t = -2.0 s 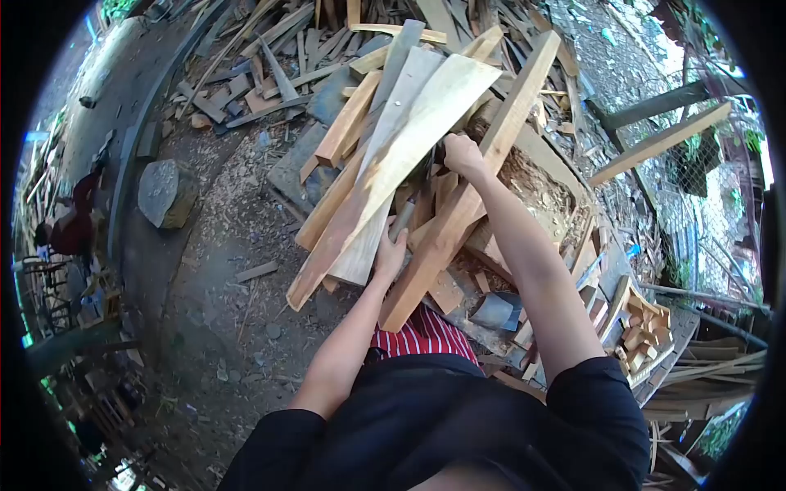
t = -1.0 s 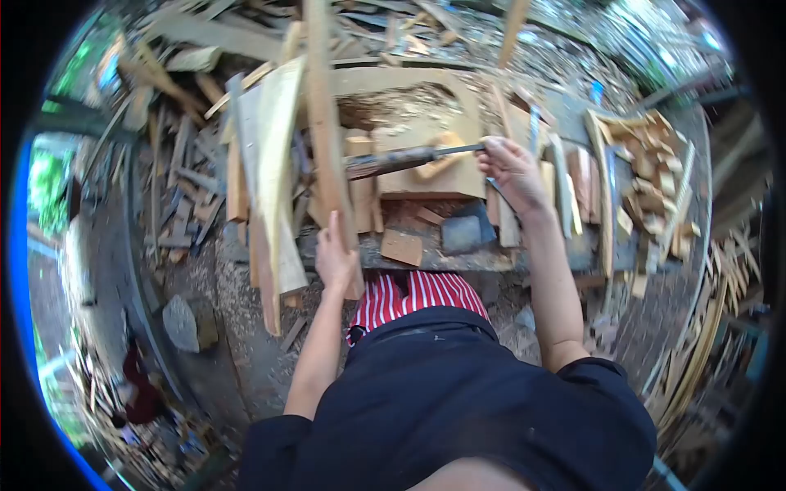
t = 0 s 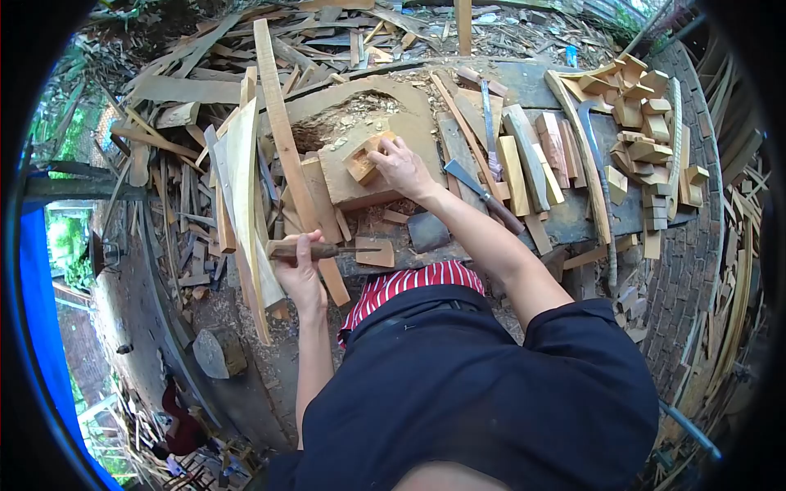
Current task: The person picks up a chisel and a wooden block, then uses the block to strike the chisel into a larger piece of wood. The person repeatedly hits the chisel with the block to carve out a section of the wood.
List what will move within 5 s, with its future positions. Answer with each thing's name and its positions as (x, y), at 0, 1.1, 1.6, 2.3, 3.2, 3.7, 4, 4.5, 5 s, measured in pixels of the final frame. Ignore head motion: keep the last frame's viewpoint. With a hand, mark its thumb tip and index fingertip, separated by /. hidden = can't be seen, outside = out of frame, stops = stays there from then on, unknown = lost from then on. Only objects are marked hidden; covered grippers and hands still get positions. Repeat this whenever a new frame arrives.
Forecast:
wooden-handled chisel: (319, 250) (342, 203) (315, 145) (341, 108) (352, 104) (357, 110) (357, 104) (325, 117) (390, 134)
long yellowish wooden block: (512, 174) (523, 169) (483, 174) (474, 173) (398, 46) (327, 76) (368, 76) (411, 112) (352, 96)
left hand: (300, 238)/(301, 235) (319, 184)/(319, 186) (307, 124)/(305, 127) (367, 107)/(356, 104) (377, 109)/(370, 103) (378, 108)/(375, 94) (380, 100)/(372, 98) (349, 101)/(347, 115) (409, 132)/(401, 130)
right hand: (385, 165)/(371, 156) (536, 175)/(517, 180) (490, 186)/(478, 191) (479, 183)/(472, 189) (403, 94)/(418, 56) (358, 117)/(359, 62) (387, 109)/(396, 61) (419, 140)/(433, 115) (387, 134)/(393, 82)

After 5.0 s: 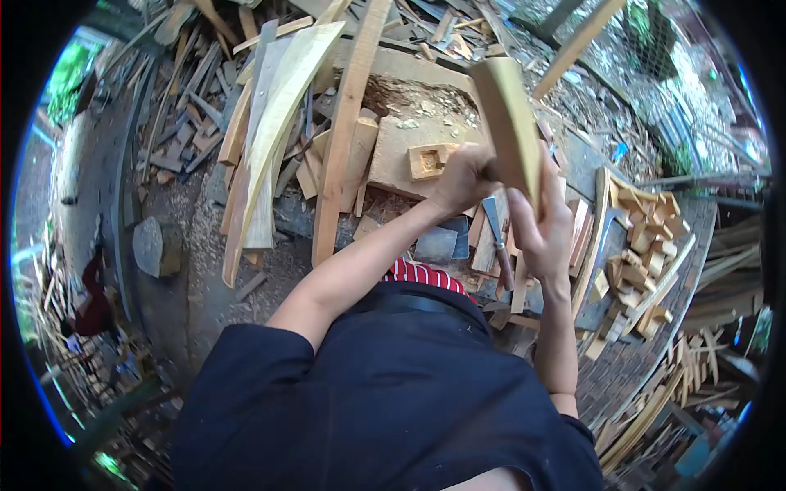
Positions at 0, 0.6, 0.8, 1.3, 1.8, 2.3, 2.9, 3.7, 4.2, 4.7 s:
wooden-handled chisel: (489, 169) (458, 131) (419, 102) (470, 145) (477, 165) (438, 96) (459, 131) (465, 132) (429, 101) (468, 138)
long yellowish wooden block: (511, 135) (507, 148) (540, 147) (572, 159) (498, 145) (565, 178) (572, 150) (501, 135) (529, 159) (492, 109)
left hand: (507, 180)/(503, 174) (485, 131)/(476, 130) (450, 95)/(445, 113) (491, 143)/(480, 146) (496, 171)/(489, 159) (464, 90)/(457, 105) (481, 125)/(472, 132) (487, 130)/(480, 130) (450, 92)/(446, 109) (492, 141)/(479, 134)
right hand: (515, 194)/(543, 146) (495, 202)/(532, 150) (526, 190)/(550, 157) (543, 216)/(573, 172) (501, 206)/(537, 151) (549, 207)/(564, 185) (532, 209)/(571, 165) (494, 188)/(530, 143) (515, 200)/(556, 165) (499, 176)/(528, 120)

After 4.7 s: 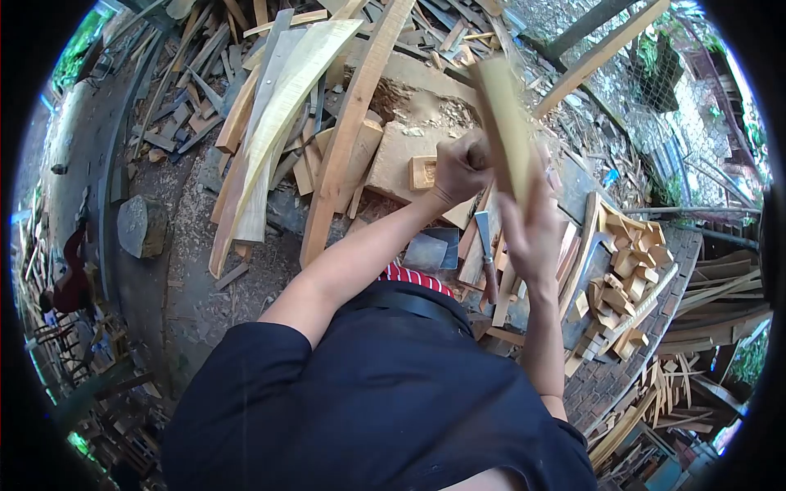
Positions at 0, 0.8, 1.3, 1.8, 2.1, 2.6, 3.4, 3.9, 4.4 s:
wooden-handled chisel: (476, 155) (429, 110) (465, 137) (465, 145) (418, 111) (412, 118) (453, 159) (476, 164) (398, 107)
long yellowish wooden block: (508, 133) (542, 171) (595, 149) (497, 133) (492, 170) (496, 177) (474, 125) (501, 138) (527, 186)
left hand: (499, 161)/(488, 152) (450, 102)/(445, 117) (487, 131)/(476, 133) (499, 149)/(486, 141) (445, 108)/(436, 119) (436, 115)/(430, 121) (478, 162)/(469, 150) (501, 172)/(493, 157) (421, 93)/(417, 102)
right hand: (507, 197)/(541, 147) (526, 209)/(555, 180) (546, 223)/(589, 169) (495, 188)/(530, 143) (488, 203)/(511, 174) (489, 214)/(513, 184) (482, 188)/(515, 134) (505, 190)/(553, 149) (516, 213)/(537, 187)

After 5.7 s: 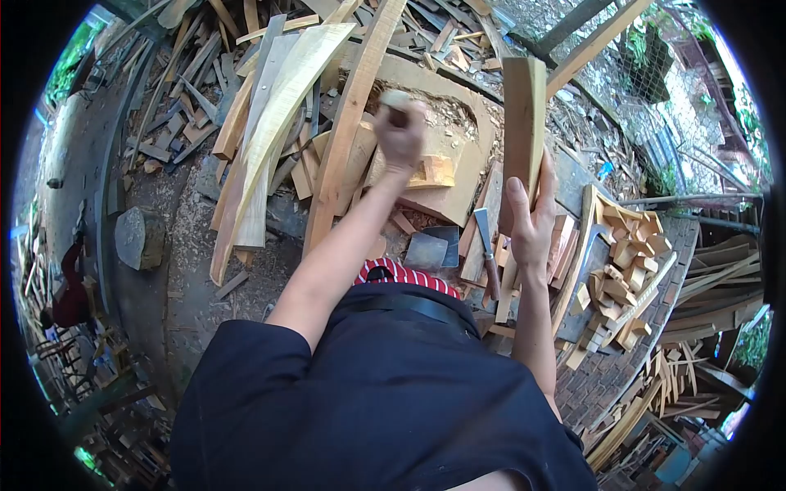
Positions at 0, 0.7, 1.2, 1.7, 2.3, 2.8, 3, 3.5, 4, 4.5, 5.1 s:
wooden-handled chisel: (397, 113) (440, 140) (452, 153) (377, 126) (413, 127) (409, 119) (416, 125) (465, 148) (381, 113) (405, 125) (403, 124)
long yellowish wooden block: (523, 137) (530, 141) (473, 127) (477, 145) (510, 148) (517, 132) (507, 131) (490, 110) (489, 135) (493, 149) (523, 119)
left hand: (417, 101)/(418, 112) (461, 133)/(450, 137) (471, 153)/(461, 144) (383, 94)/(382, 106) (436, 119)/(430, 127) (435, 112)/(429, 119) (438, 119)/(432, 125) (486, 150)/(472, 141) (399, 99)/(396, 110) (426, 114)/(420, 121) (425, 117)/(419, 121)
right hand: (514, 180)/(544, 143) (517, 193)/(542, 154) (474, 189)/(509, 141) (474, 196)/(508, 153) (502, 192)/(533, 158) (509, 180)/(539, 146) (501, 179)/(532, 144) (493, 169)/(526, 115) (485, 183)/(516, 143) (488, 195)/(522, 156) (516, 169)/(540, 133)

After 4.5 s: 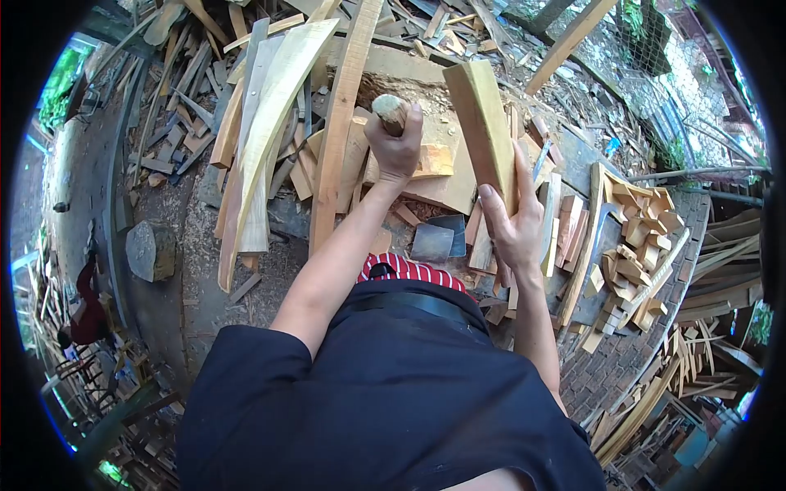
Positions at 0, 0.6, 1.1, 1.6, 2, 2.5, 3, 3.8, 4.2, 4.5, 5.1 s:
wooden-handled chisel: (392, 118) (391, 117) (434, 135) (445, 151) (390, 111) (389, 118) (414, 132) (364, 130) (385, 118) (434, 147) (367, 115)
long yellowish wooden block: (484, 135) (511, 101) (463, 103) (466, 110) (485, 143) (497, 145) (502, 98) (483, 134) (471, 132) (469, 95) (496, 126)
left hand: (413, 104)/(407, 112) (413, 107)/(407, 112) (458, 134)/(445, 125) (478, 146)/(459, 140) (417, 101)/(411, 112) (410, 108)/(405, 119) (439, 125)/(423, 130) (364, 96)/(362, 113) (406, 106)/(402, 115) (461, 141)/(446, 133) (377, 85)/(376, 100)
right hand: (483, 185)/(516, 140) (507, 156)/(532, 114) (476, 163)/(505, 107) (474, 176)/(510, 117) (486, 196)/(519, 150) (495, 195)/(524, 157) (499, 192)/(533, 124) (484, 179)/(507, 142) (476, 185)/(501, 141) (474, 182)/(513, 115) (496, 183)/(524, 142)

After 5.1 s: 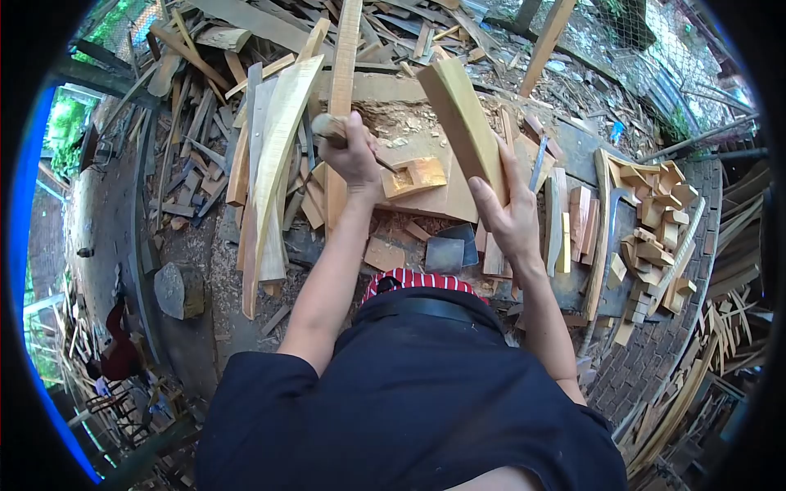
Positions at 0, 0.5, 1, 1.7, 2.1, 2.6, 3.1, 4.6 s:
wooden-handled chisel: (350, 141) (381, 135) (386, 144) (382, 144) (355, 141) (387, 138) (455, 149) (368, 136)
long yellowish wooden block: (464, 129) (478, 161) (452, 145) (419, 128) (469, 148) (462, 155) (473, 101) (478, 146)
left hand: (353, 112)/(355, 127) (400, 124)/(397, 134) (403, 132)/(400, 144) (398, 132)/(396, 142) (362, 113)/(362, 127) (405, 126)/(403, 137) (472, 148)/(455, 140) (383, 120)/(384, 132)
right hand: (473, 182)/(496, 138) (484, 206)/(507, 166) (465, 194)/(485, 148) (440, 186)/(459, 128) (475, 191)/(495, 156) (469, 195)/(490, 159) (482, 174)/(511, 114) (476, 198)/(501, 155)

